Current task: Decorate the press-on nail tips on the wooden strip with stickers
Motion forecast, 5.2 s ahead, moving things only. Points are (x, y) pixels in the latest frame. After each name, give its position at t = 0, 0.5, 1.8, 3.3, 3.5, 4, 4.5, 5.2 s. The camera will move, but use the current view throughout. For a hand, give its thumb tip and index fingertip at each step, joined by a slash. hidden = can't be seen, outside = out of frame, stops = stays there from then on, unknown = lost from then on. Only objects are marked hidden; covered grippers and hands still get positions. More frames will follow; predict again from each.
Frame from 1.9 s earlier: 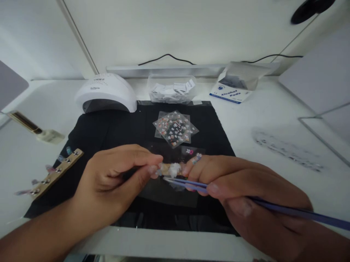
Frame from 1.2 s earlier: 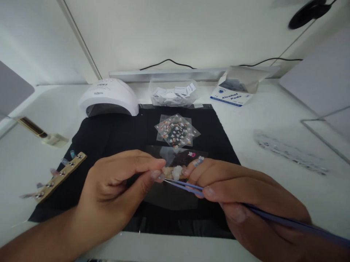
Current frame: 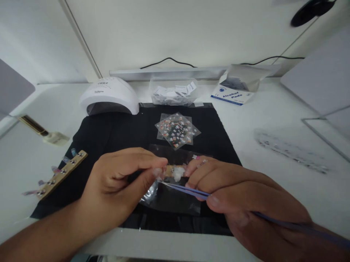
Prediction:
purple tweezers: (254, 213) (272, 197) (248, 139) (246, 141) (246, 141) (246, 141) (242, 140) (236, 139)
clear sticker sheet with colorful stickers: (175, 179) (158, 154) (141, 142) stops
small blue nail sticker: hidden (167, 185) (211, 169) (226, 175) (227, 175) (227, 176) (218, 173) (211, 170)
left hand: (158, 166)/(172, 168) (141, 144)/(147, 135) (196, 184)/(190, 169) (196, 172)/(208, 166) (197, 172)/(207, 165) (199, 171)/(205, 167) (201, 168)/(203, 156) (193, 181)/(196, 162)
right hand: (221, 203)/(203, 214) (242, 197)/(220, 200) (235, 140)/(233, 142) (235, 138)/(236, 138) (236, 138)/(237, 139) (236, 138)/(235, 138) (229, 140)/(230, 141) (222, 143)/(223, 141)

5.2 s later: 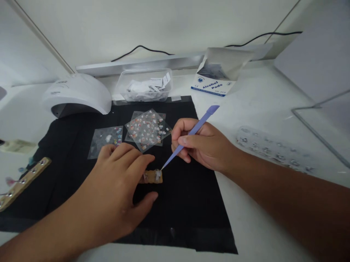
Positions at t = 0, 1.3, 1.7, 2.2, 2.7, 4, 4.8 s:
purple tweezers: (190, 136) (205, 144) (203, 142) (202, 142) (202, 142) (216, 127) (219, 127)
left hand: (150, 183)/(156, 162) (154, 174)/(159, 169) (154, 174)/(158, 172) (154, 174)/(157, 169) (153, 175)/(158, 166) (146, 169)/(161, 180) (143, 161)/(162, 167)
right hand: (176, 141)/(177, 139) (183, 147)/(181, 151) (182, 146)/(181, 151) (179, 145)/(180, 149) (177, 146)/(180, 150) (187, 121)/(192, 125) (193, 123)/(195, 123)

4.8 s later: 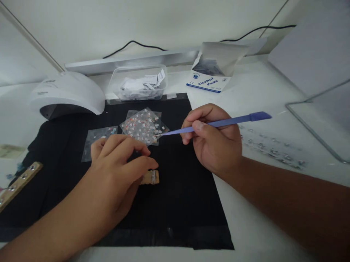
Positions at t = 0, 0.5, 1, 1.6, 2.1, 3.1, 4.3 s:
purple tweezers: (214, 124) (217, 127) (215, 126) (218, 126) (222, 127) (216, 120) (135, 120)
left hand: (138, 162)/(159, 167) (140, 166)/(159, 175) (141, 163)/(157, 174) (137, 166)/(162, 171) (139, 170)/(153, 179) (59, 129)/(67, 121) (107, 147)/(114, 122)
right hand: (188, 121)/(190, 121) (189, 123)/(191, 123) (189, 123)/(192, 123) (188, 119)/(192, 121) (190, 120)/(193, 127) (190, 111)/(191, 117) (117, 116)/(126, 122)

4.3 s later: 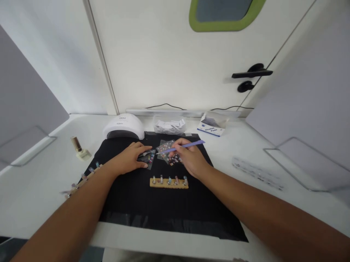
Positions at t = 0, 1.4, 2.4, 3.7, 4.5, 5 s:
purple tweezers: (182, 147) (204, 159) (194, 167) stops
clear sticker sheet with colorful stickers: (145, 159) (163, 145) (156, 156) (159, 159) (161, 159) (162, 159)
left hand: (146, 165)/(152, 148) (158, 162)/(144, 140) (161, 171)/(164, 159) (158, 171)/(161, 162) (158, 168)/(163, 161) (158, 169)/(164, 166)
right hand: (173, 144)/(174, 148) (198, 154)/(192, 152) (195, 167)/(182, 166) (194, 170)/(180, 167) (191, 168)/(180, 166) (190, 169)/(180, 167)

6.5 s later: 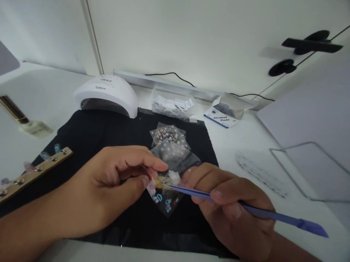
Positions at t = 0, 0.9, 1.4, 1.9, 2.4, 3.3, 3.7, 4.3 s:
purple tweezers: (244, 208) (243, 208) (242, 208) (241, 211) (255, 209) (277, 204) (262, 196) (260, 196)
clear sticker sheet with colorful stickers: (173, 179) (171, 182) (169, 181) (169, 181) (162, 154) (143, 138) stops
small yellow nail sticker: (160, 185) (158, 185) (158, 185) (155, 193) (171, 193) (212, 196) (200, 188) (196, 188)
left hand: (152, 173)/(169, 176) (147, 178)/(171, 177) (148, 177)/(170, 178) (147, 172)/(167, 175) (145, 156)/(155, 150) (191, 192)/(193, 180) (186, 190)/(190, 179) (188, 188)/(190, 185)
right hand: (228, 204)/(214, 203) (230, 205)/(210, 201) (223, 206)/(205, 198) (222, 206)/(205, 205) (233, 200)/(218, 201) (251, 192)/(242, 195) (231, 187)/(227, 189) (229, 190)/(222, 188)

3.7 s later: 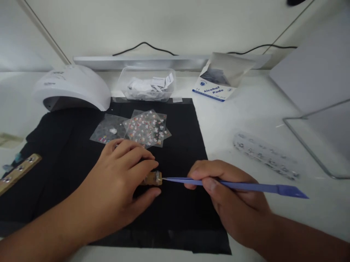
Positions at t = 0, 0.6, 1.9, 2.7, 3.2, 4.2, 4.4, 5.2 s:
purple tweezers: (235, 186) (231, 186) (221, 183) (224, 184) (234, 182) (246, 164) (245, 164) (241, 162)
left hand: (154, 181)/(159, 168) (155, 179)/(159, 175) (155, 178)/(158, 176) (152, 183)/(158, 185) (156, 184)/(163, 183) (145, 182)/(159, 182) (148, 185)/(163, 184) (108, 146)/(118, 150)
right hand: (200, 175)/(190, 178) (198, 178)/(186, 178) (195, 176)/(183, 176) (196, 178)/(185, 176) (204, 174)/(195, 176) (206, 150)/(205, 158) (206, 151)/(205, 159) (205, 149)/(204, 154)

